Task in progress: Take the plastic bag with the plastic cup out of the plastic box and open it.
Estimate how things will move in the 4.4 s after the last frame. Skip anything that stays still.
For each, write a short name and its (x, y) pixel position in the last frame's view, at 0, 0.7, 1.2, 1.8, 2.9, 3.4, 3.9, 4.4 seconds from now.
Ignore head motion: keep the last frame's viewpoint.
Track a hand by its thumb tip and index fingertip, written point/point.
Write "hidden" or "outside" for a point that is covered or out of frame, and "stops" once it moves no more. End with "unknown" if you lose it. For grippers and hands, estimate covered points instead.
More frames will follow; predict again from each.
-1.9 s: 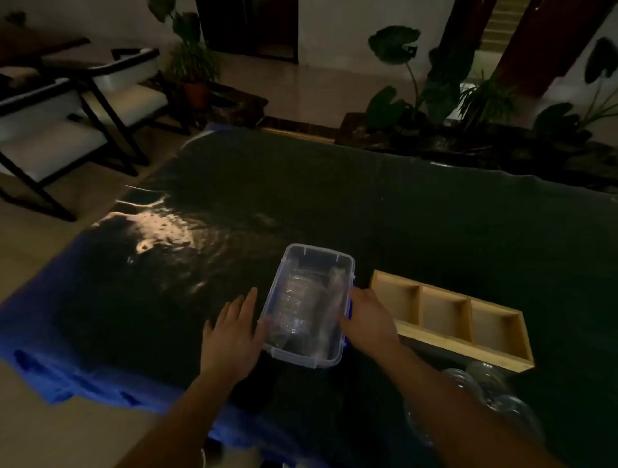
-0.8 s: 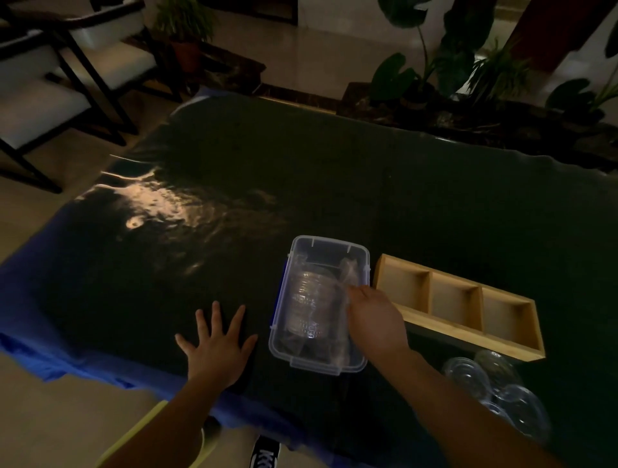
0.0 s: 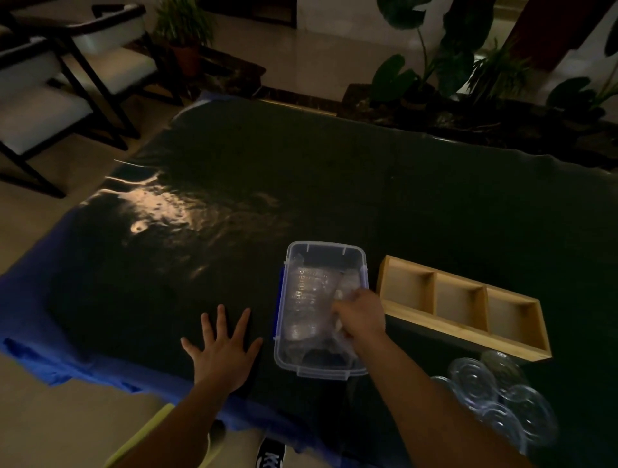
clear plastic bag: (319, 309) (364, 307) (468, 313) (550, 363) (571, 338) outside outside outside
left hand: (261, 335)/(245, 306) (331, 330)/(327, 254) (391, 298)/(367, 263) (437, 319)/(406, 291) (389, 302)/(354, 269) (542, 359)/(491, 291) (472, 348)/(532, 317) (424, 322)/(463, 285)
right hand: (334, 301)/(339, 298) (364, 306)/(363, 296) (480, 271)/(432, 312) (505, 288)/(503, 285) (553, 313)/(535, 308) (548, 320)/(525, 315) (543, 306)/(546, 290) (545, 356)/(549, 299)

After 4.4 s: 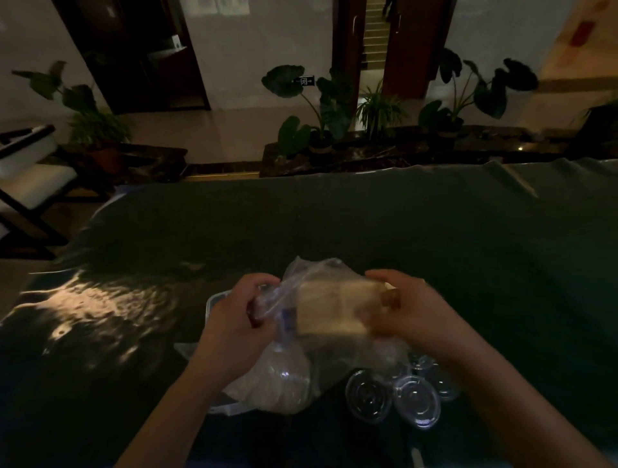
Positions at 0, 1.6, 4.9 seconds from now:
clear plastic bag: (304, 338) (313, 323) (369, 358)
left hand: (279, 323)/(282, 287) (265, 299)/(276, 291) (255, 305)/(287, 316)
right hand: (359, 318)/(361, 277) (330, 235)/(336, 237) unknown

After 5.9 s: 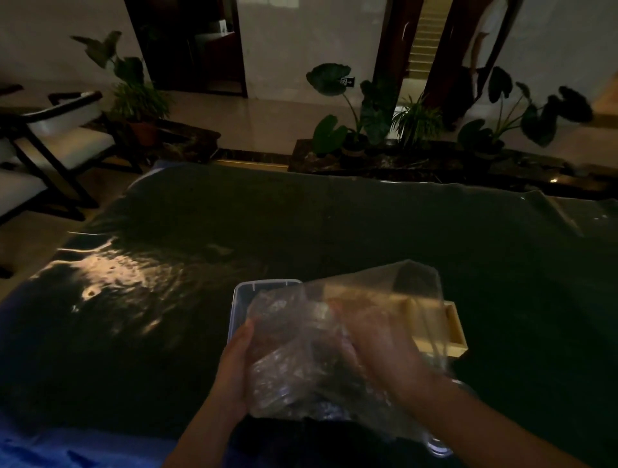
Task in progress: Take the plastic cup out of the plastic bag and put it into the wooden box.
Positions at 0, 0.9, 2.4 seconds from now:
clear plastic bag: (348, 347) (278, 264) (276, 249)
first stack of clear plastic cups: hidden (375, 288) (341, 307)
left hand: (260, 321)/(275, 326) (210, 305)/(234, 308) (219, 292)/(239, 291)
right hand: (335, 326)/(328, 301) (381, 286)/(385, 284) (334, 321)/(349, 293)

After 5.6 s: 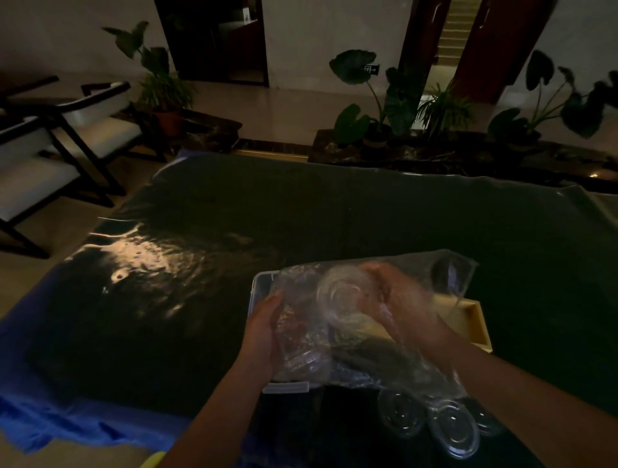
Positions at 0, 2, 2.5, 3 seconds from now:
clear plastic bag: (362, 323) hidden (316, 270) (320, 270)
second stack of clear plastic cups: (346, 294) (406, 306) stops
right hand: (355, 293)/(355, 275) (412, 300)/(416, 290) (413, 307)/(419, 294) (418, 299)/(423, 283)

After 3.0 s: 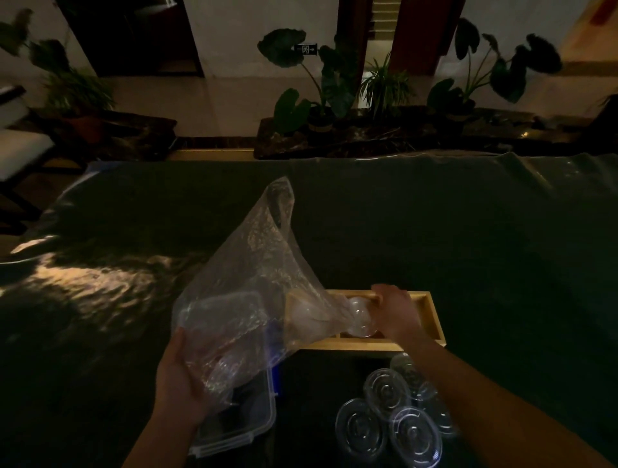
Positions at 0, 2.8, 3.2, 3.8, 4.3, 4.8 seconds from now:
clear plastic bag: (253, 294) (266, 308) (259, 311) (250, 315) (235, 314) (144, 339)
third stack of clear plastic cups: hidden (423, 303) (404, 315) stops
left hand: (191, 326)/(208, 325) (238, 332)/(234, 304) unknown
right hand: (367, 304)/(371, 285) (429, 307)/(440, 293) (414, 313)/(423, 306) (409, 321)/(412, 301) (328, 313)/(327, 305) (226, 316)/(220, 313)

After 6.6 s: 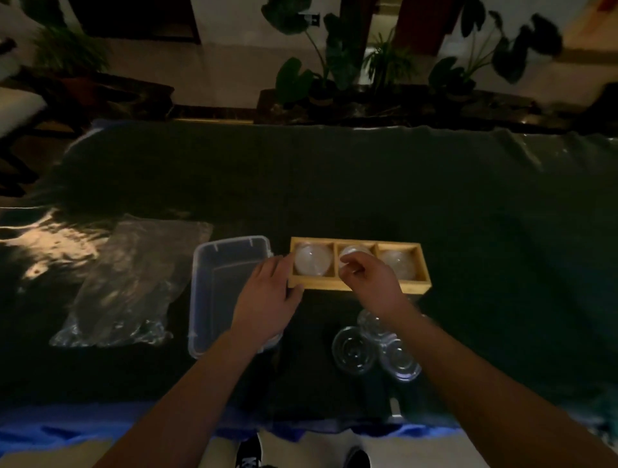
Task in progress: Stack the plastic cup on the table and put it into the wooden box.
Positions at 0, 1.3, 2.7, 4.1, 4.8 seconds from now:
shallow clear plastic cup: (353, 350) (336, 345) (336, 348) (354, 329) (387, 306)
shallow clear plastic cup: (375, 325) (375, 325) (379, 323) (353, 328) (386, 306)
shallow clear plastic cup: (400, 358) (407, 333) (386, 321) (355, 328) (387, 305)
shallow clear plastic cup: hidden hidden (384, 322) (352, 329) (385, 307)
shallow clear plastic cup: (401, 303) (401, 303) (386, 319) (355, 327) (388, 305)
left hand: (300, 284)/(291, 251) (334, 341)/(335, 330) (321, 322)/(336, 334) (354, 318)/(353, 304) (352, 310)/(348, 300)
right hand: (342, 270)/(340, 258) (413, 332)/(419, 321) (394, 318)/(400, 307) (348, 351)/(362, 299) (398, 301)/(404, 289)

